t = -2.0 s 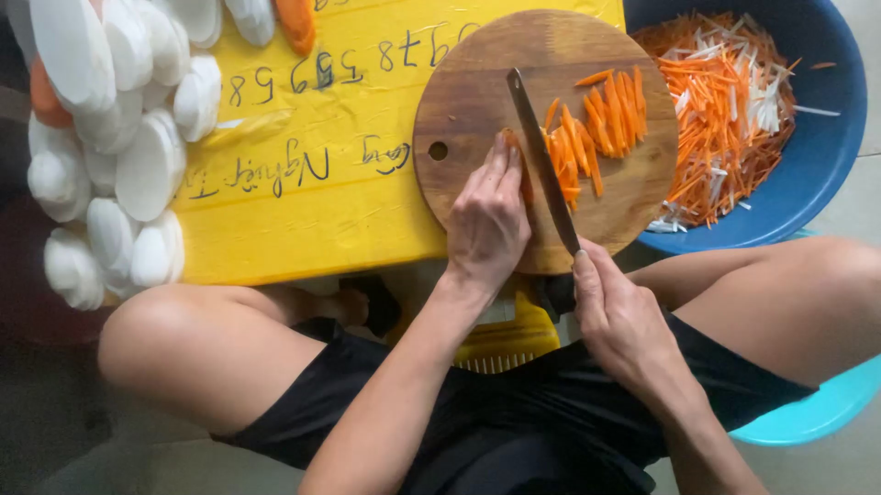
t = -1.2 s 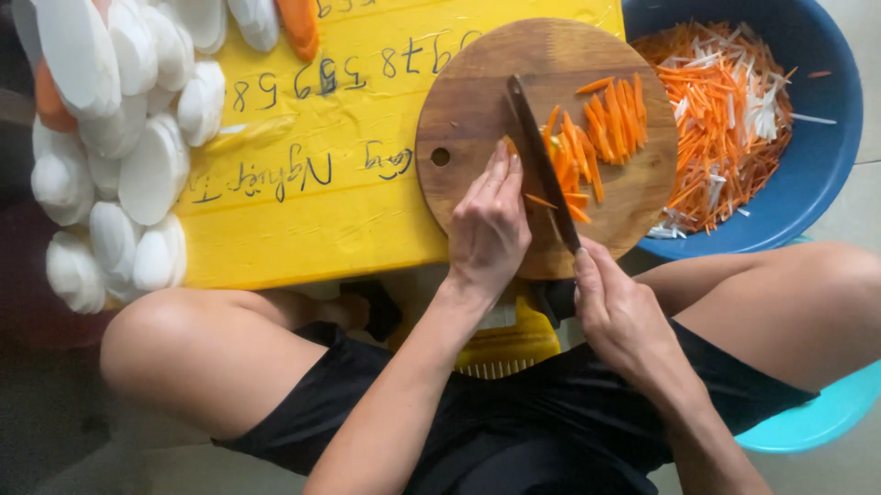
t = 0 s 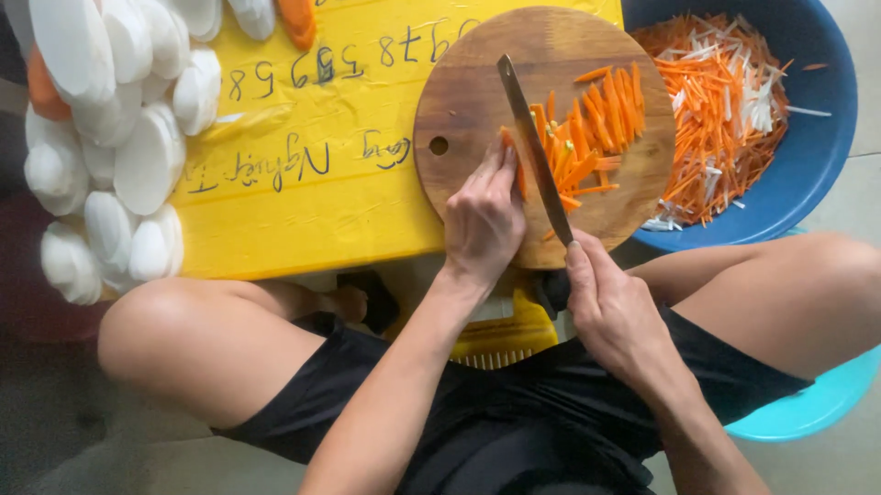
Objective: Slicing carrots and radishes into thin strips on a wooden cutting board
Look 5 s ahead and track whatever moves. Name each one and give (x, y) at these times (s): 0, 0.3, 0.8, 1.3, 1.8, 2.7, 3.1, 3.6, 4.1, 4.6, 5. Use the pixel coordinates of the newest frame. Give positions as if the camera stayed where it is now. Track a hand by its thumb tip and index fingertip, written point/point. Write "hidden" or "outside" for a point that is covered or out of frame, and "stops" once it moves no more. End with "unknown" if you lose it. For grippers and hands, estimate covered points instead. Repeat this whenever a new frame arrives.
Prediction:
kitchen knife: (544, 176) (534, 175) (536, 187) (534, 174) (562, 173) (536, 207) (525, 199) (523, 196) (539, 191) (511, 210) (543, 205)
carrot slice piece: (515, 159) (515, 160) (515, 160) (515, 160) (504, 152) (472, 150) (467, 150) (467, 150) (467, 150) (471, 150) (505, 154)
left hand: (512, 177)/(514, 145) (514, 179)/(515, 143) (513, 176)/(514, 142) (512, 176)/(515, 150) (523, 169)/(510, 164) (483, 169)/(487, 154) (492, 193)/(512, 171) (497, 195)/(509, 178) (492, 195)/(504, 178) (475, 167)/(473, 145) (497, 157)/(500, 147)
right hand: (574, 254)/(556, 228) (569, 256)/(553, 228) (570, 266)/(551, 235) (565, 253)/(550, 222) (587, 252)/(567, 225) (560, 276)/(545, 250) (546, 275)/(537, 253) (548, 267)/(535, 241) (561, 259)/(546, 233) (538, 279)/(523, 249) (567, 277)/(553, 243)

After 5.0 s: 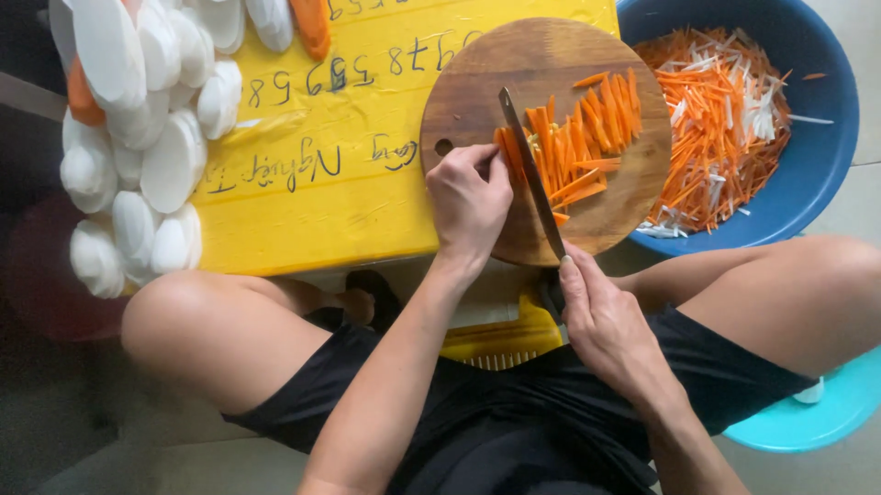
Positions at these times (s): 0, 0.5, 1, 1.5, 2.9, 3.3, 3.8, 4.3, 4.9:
kitchen knife: (542, 201) (544, 204) (550, 206) (553, 207) (532, 197) (533, 195) (523, 177) (530, 182) (535, 186)
right hand: (566, 268)/(553, 238) (570, 268)/(552, 239) (575, 272)/(561, 244) (576, 273)/(559, 244) (560, 260)/(544, 228) (561, 258)/(545, 229) (547, 240)/(531, 218) (560, 253)/(544, 225) (562, 253)/(547, 226)

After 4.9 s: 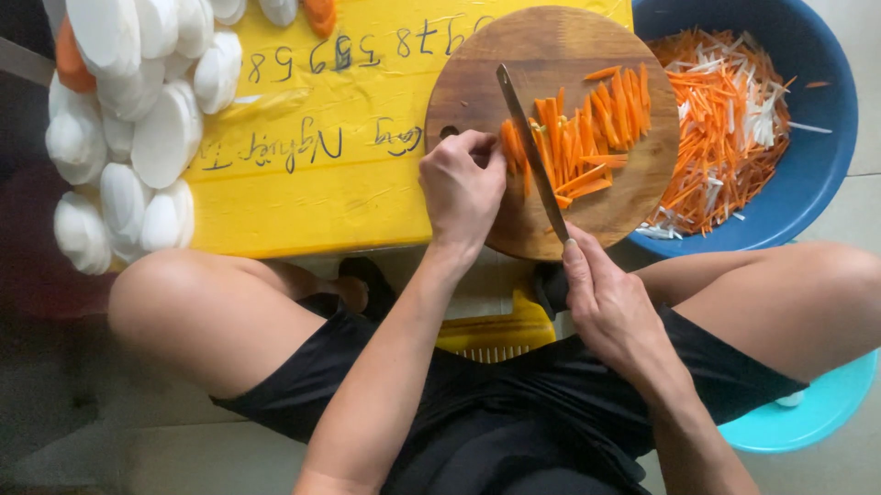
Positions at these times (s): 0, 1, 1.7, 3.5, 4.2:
kitchen knife: (544, 180) (542, 189) (525, 179) (808, 125) (861, 130)
bunch of carrot strips: (585, 135) (585, 135) (585, 135) (806, 91) (872, 116)
left hand: (502, 144)/(501, 139) (504, 155)/(504, 150) (501, 157)/(502, 150) outside (835, 134)/(836, 104)
right hand: (569, 249)/(553, 221) (564, 252)/(548, 220) (549, 238)/(532, 214) (783, 174)/(848, 125) (819, 180)/outside

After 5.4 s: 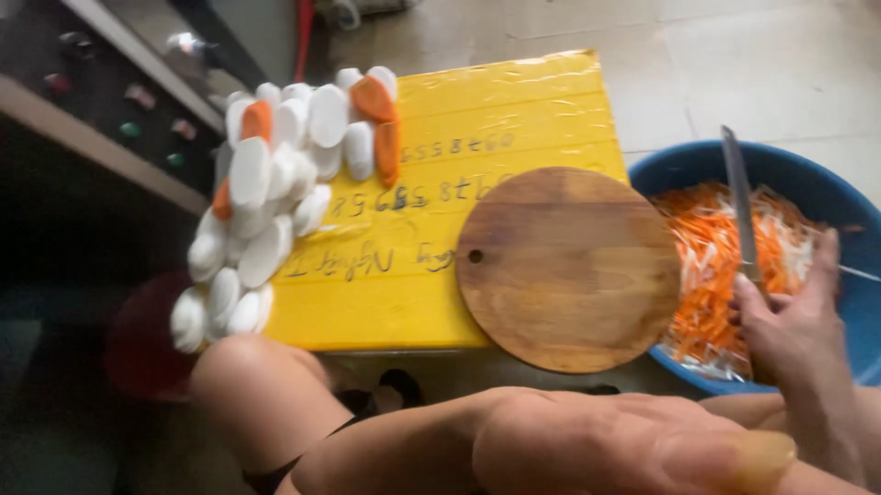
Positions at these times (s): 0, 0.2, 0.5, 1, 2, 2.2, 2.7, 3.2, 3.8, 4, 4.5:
kitchen knife: (745, 234) (736, 207) (712, 190) (699, 182) (642, 200) (615, 269) (572, 277) (572, 265) (568, 254) (574, 257) (563, 254)
stack of white radish slices: (249, 175) (249, 175) (237, 178) (216, 183) (543, 248) (542, 249) (541, 251) (540, 247) stops
left hand: (656, 335)/(676, 345) (554, 320)/(572, 325) (247, 155)/(259, 141) (238, 188)/(214, 158) (566, 291)/(548, 204) (561, 285)/(533, 208) (543, 256)/(545, 215) (540, 269)/(550, 226) stops
right hand: (739, 282)/(834, 235) (729, 251)/(725, 277) (717, 229)/(708, 243) (704, 229)/(697, 246) (648, 254)/(717, 189) (624, 320)/(639, 268) (576, 335)/(576, 298) (579, 330)/(579, 306) (579, 310)/(575, 290) (586, 320)/(586, 297) (577, 309)/(570, 290)

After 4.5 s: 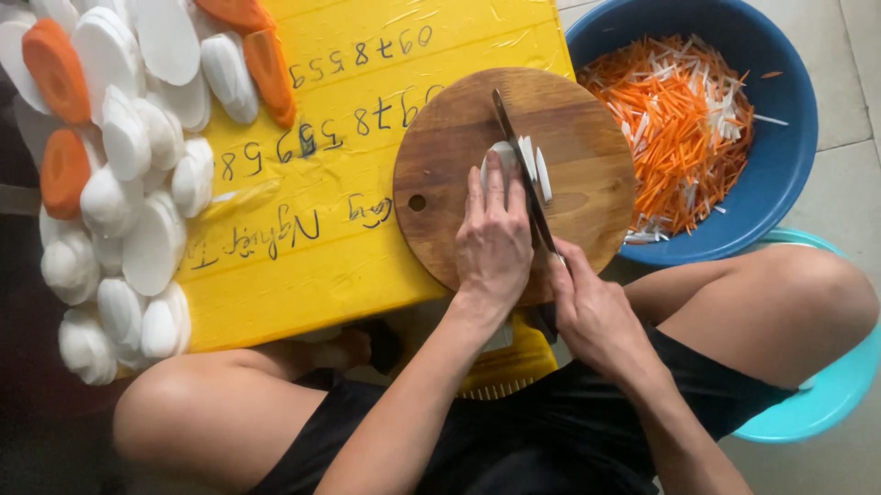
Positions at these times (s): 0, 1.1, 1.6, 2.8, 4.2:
kitchen knife: (533, 201) (543, 205) (528, 204) (533, 200) (532, 222)
left hand: (509, 211)/(513, 165) (504, 224)/(506, 169) (505, 222)/(507, 167) (508, 219)/(502, 170) (503, 234)/(504, 179)
right hand: (554, 263)/(542, 237) (569, 274)/(558, 243) (551, 265)/(539, 238) (566, 272)/(551, 241) (564, 294)/(552, 259)

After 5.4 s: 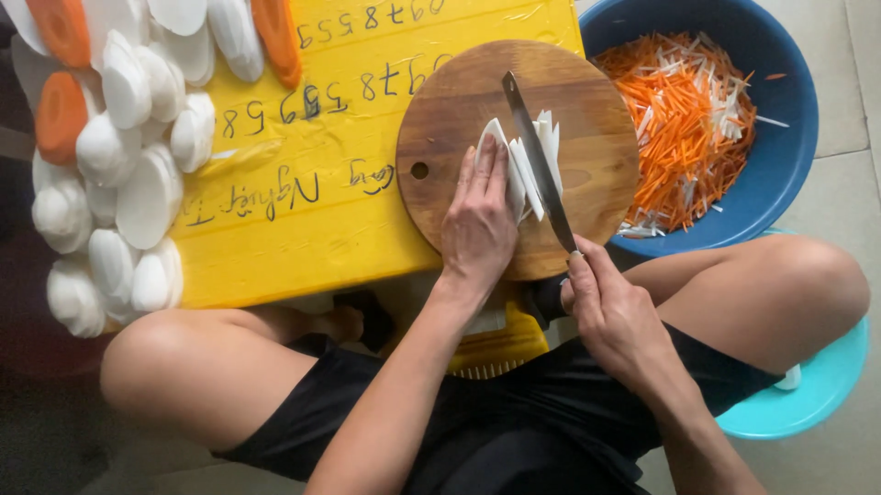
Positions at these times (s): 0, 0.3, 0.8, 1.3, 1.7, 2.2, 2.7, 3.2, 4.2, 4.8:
kitchen knife: (549, 191) (566, 196) (586, 200) (590, 203) (574, 210) (566, 210) (562, 213) (560, 200) (538, 220) (533, 206)
left hand: (499, 199)/(504, 145) (502, 191)/(504, 147) (538, 206)/(533, 210) (545, 210)/(539, 221) (545, 210)/(560, 194) (539, 215)/(554, 198) (537, 213)/(553, 197) (542, 216)/(551, 192) (494, 180)/(480, 147) (487, 194)/(498, 153)
right hand: (573, 261)/(564, 231) (592, 263)/(579, 236) (611, 272)/(599, 242) (612, 270)/(601, 241) (597, 276)/(584, 246) (587, 276)/(574, 250) (581, 280)/(570, 259) (579, 265)/(566, 246) (560, 282)/(546, 253) (560, 272)/(549, 247)

